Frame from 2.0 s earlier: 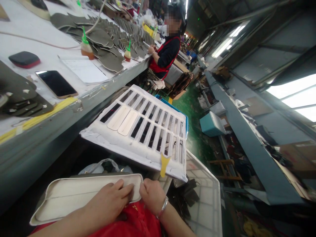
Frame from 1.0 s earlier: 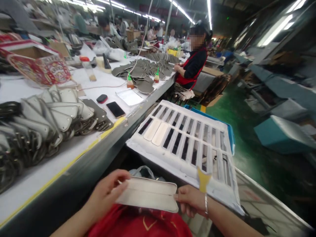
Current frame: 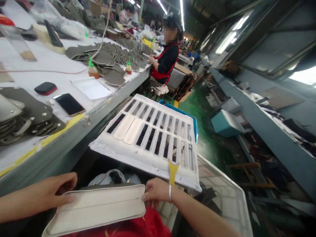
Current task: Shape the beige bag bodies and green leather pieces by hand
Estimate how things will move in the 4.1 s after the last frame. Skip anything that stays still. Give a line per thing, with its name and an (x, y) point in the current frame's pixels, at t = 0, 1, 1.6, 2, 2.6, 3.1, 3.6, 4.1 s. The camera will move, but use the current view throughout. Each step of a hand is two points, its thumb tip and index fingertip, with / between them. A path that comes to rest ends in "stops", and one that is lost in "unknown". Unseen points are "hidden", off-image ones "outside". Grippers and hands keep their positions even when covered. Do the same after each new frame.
beige and green leather bag body: (98, 207) (105, 210) (102, 209) (99, 207) (95, 209) (104, 206) (95, 217) (96, 218)
right hand: (141, 199)/(146, 193) (137, 192)/(140, 190) (120, 192)/(116, 187) (104, 192)/(99, 190) (76, 196)/(72, 193) (113, 188)/(110, 183) (137, 226)/(136, 229) (135, 224)/(136, 231)

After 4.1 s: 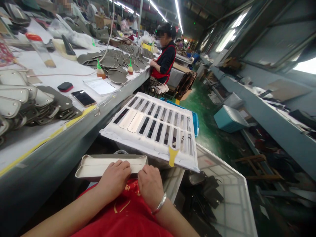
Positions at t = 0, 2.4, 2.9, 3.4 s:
beige and green leather bag body: (112, 167) (110, 162) (111, 159) (111, 158)
left hand: (128, 172)/(129, 177) (126, 165)/(128, 164) (118, 162)/(118, 164) (115, 161)/(114, 165)

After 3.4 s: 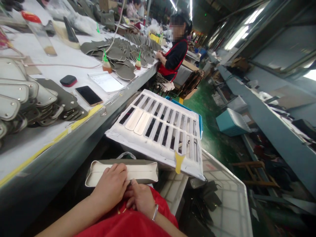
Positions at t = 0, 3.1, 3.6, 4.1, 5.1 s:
beige and green leather bag body: (122, 172) (124, 178) (133, 178) (143, 178) (132, 174)
yellow forked plastic tool: (179, 163) (179, 163) (183, 159) (187, 155) (159, 173)
left hand: (127, 177)/(126, 180) (136, 190)/(142, 168) unknown
right hand: (133, 176)/(123, 193) (175, 183)/(169, 188) unknown

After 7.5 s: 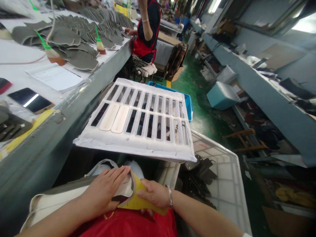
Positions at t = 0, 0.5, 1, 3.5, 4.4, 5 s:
beige and green leather bag body: (81, 199) (80, 197) (78, 196) (77, 197) (76, 202) (74, 198)
yellow forked plastic tool: (141, 197) (138, 196) (136, 190) (131, 161) (139, 171) (130, 152)
left hand: (120, 197)/(129, 170) (112, 197)/(131, 169) (114, 194)/(132, 171) (119, 197)/(125, 175) (119, 202)/(125, 177) (121, 199)/(126, 174)
right hand: (136, 193)/(138, 193) (134, 194)/(131, 187) (133, 192)/(131, 188) (126, 158)/(127, 156) (134, 165)/(134, 164) (123, 149)/(125, 150)

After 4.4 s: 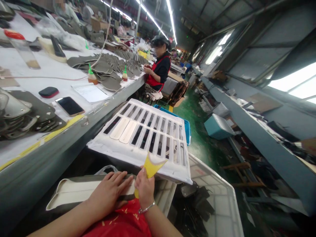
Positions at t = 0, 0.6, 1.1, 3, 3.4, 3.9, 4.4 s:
beige and green leather bag body: (91, 191) (90, 187) (90, 186) hidden (81, 182) (87, 184) (86, 200)
yellow forked plastic tool: (147, 172) (141, 156) (113, 166) (78, 165) (90, 166) (113, 169) outside
left hand: (124, 200)/(133, 177) (126, 197)/(134, 176) (39, 180)/(53, 169) unknown
right hand: (145, 166)/(142, 167) (138, 152)/(137, 155) (107, 169)/(107, 165) (52, 173)/(68, 171) (69, 169)/(76, 171) (95, 165)/(106, 168) (54, 234)/(63, 234)

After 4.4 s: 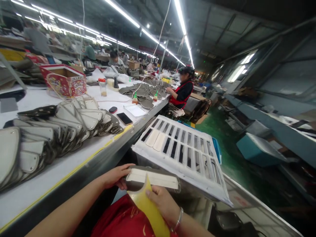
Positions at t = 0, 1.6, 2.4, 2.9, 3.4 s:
beige and green leather bag body: (153, 180) (159, 173) (158, 176) (161, 177) (150, 175)
yellow forked plastic tool: (150, 209) (126, 190) (132, 189) (136, 188) (156, 170)
left hand: (132, 169)/(134, 165) (137, 159)/(140, 164) (144, 166)/(142, 168) (151, 165)/(144, 165) (125, 163)/(130, 163)
right hand: (145, 191)/(144, 197) (131, 179)/(125, 187) unknown

